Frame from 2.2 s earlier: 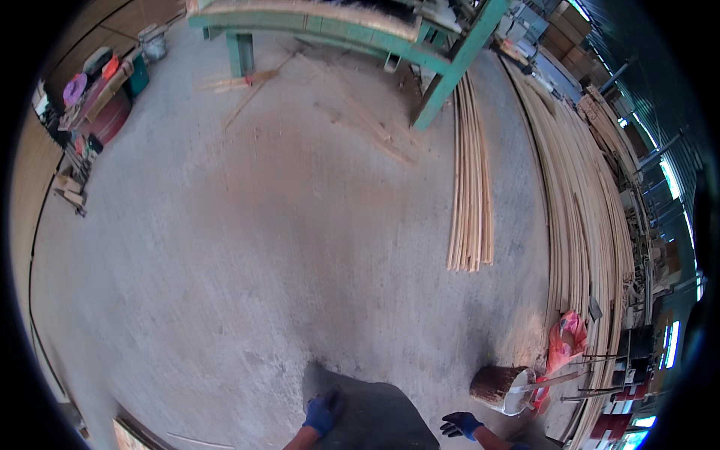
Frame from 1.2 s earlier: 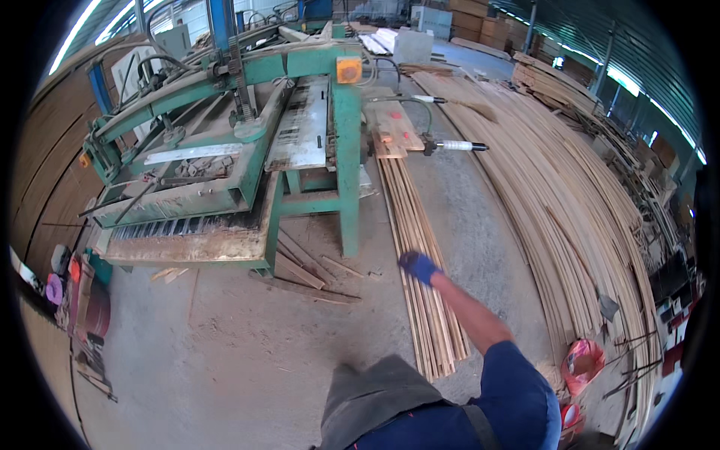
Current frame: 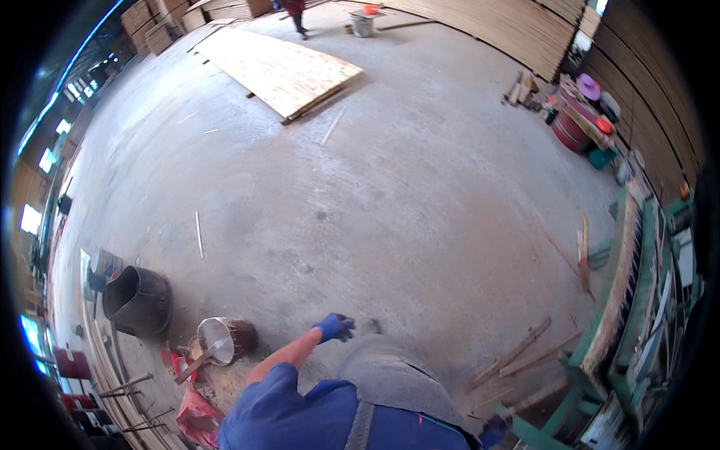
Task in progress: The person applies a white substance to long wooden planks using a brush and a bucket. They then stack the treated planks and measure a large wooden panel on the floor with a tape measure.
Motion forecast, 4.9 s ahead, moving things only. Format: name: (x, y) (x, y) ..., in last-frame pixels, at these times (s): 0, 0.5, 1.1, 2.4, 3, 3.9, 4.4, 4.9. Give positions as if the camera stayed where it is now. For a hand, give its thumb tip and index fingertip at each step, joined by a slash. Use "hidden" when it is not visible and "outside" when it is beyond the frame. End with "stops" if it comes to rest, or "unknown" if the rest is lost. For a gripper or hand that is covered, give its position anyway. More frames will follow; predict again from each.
tape measure with yellow blade: hidden (310, 194) (196, 116) (195, 65) (200, 53) (215, 53) (219, 59) (214, 65)
left hand: (356, 320)/(356, 325) (308, 190)/(317, 202) (202, 128)/(206, 131) (168, 78)/(171, 82) (161, 89)/(163, 92) (194, 56)/(195, 57) stops
right hand: (501, 414)/(511, 411) (314, 206)/(316, 185) (198, 125)/(202, 121) (197, 68)/(199, 68) (202, 56)/(204, 57) (215, 52)/(216, 53) (219, 56)/(220, 58) (214, 62)/(215, 63)

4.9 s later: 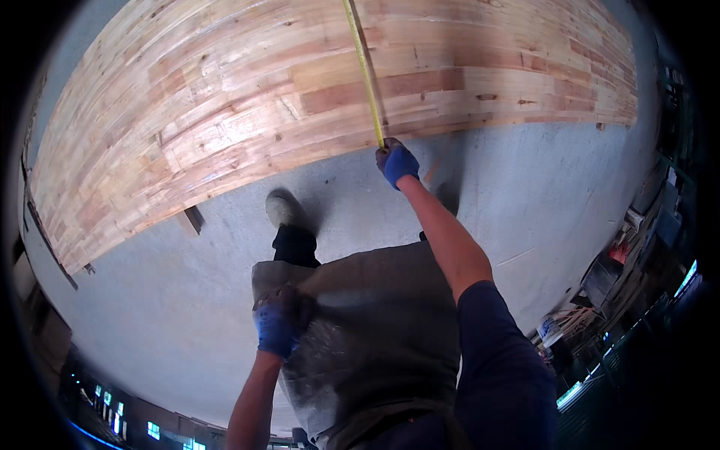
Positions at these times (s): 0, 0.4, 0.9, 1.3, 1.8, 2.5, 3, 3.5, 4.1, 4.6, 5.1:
tape measure with yellow blade: (385, 151) (377, 157) (378, 152) (376, 152) (373, 150) (385, 150) (351, 191) (142, 242) (69, 287) (73, 294) (71, 285)
left hand: (306, 300)/(295, 291) (312, 307)/(302, 294) (316, 307)/(307, 292) (317, 306)/(309, 291) (318, 305)/(311, 290) (324, 307)/(315, 300) (278, 335)/(261, 324) (181, 383)/(185, 376) (171, 389)/(177, 389) (78, 342)/(79, 339) (73, 316)/(73, 312)
right hand: (380, 147)/(384, 143) (376, 153)/(379, 149) (376, 152)/(378, 148) (375, 151)/(377, 144) (372, 152)/(374, 144) (376, 147)/(376, 146) (343, 188)/(341, 191) (142, 244)/(143, 244) (70, 288)/(71, 288) (71, 294)/(73, 293) (69, 284)/(71, 281)

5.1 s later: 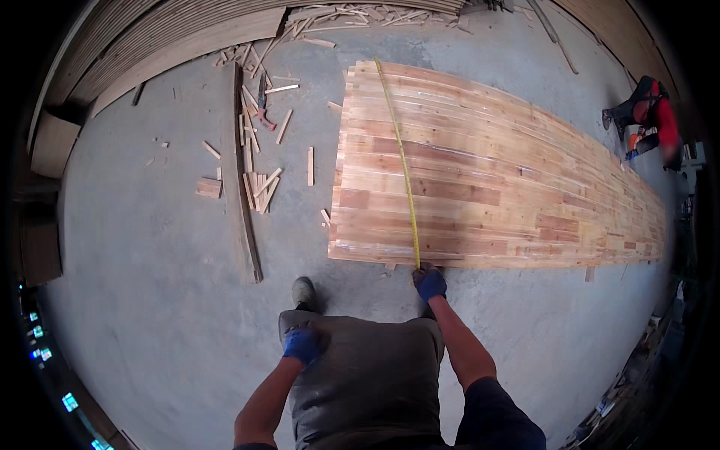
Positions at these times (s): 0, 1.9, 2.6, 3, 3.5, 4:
tape measure with yellow blade: (420, 273) (352, 266) (350, 266) (352, 263) (461, 367) (510, 430)
left hand: (328, 337)/(316, 327) (298, 344)/(294, 329) (302, 345)/(301, 329) (303, 343)/(300, 325) (361, 358)/(359, 341) (504, 347)/(494, 347)
right hand: (416, 270)/(421, 268) (351, 263)/(354, 260) (348, 264)/(352, 259) (347, 262)/(351, 260) (457, 374)/(457, 369) (512, 431)/(507, 429)

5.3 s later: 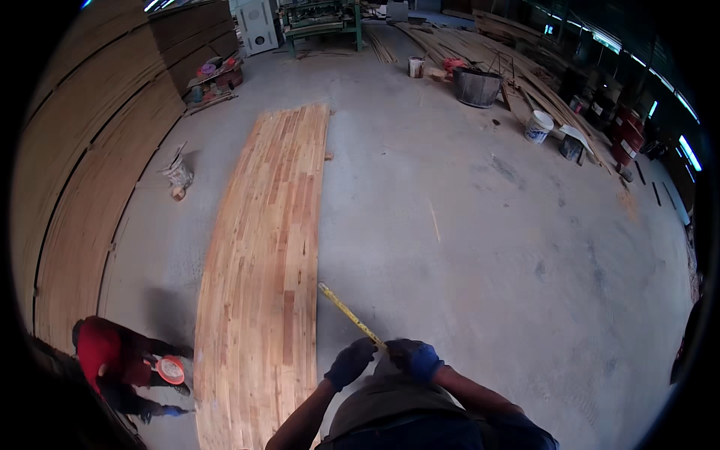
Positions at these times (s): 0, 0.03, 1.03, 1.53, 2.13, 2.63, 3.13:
tape measure with yellow blade: (393, 350) (393, 333) (380, 90) (368, 63) (366, 37) (366, 29) (365, 20)
left hand: (366, 358)/(370, 351) (374, 335)/(377, 329) (358, 89)/(361, 93) (337, 88)/(334, 90) (368, 37)/(365, 35) (366, 29)/(365, 30) (366, 21)/(365, 21)
right hand: (395, 362)/(390, 350) (396, 343)/(389, 331) (380, 90)/(383, 89) (370, 60)/(371, 64) (367, 36)/(367, 39) (379, 38)/(379, 40) (393, 49)/(393, 51)

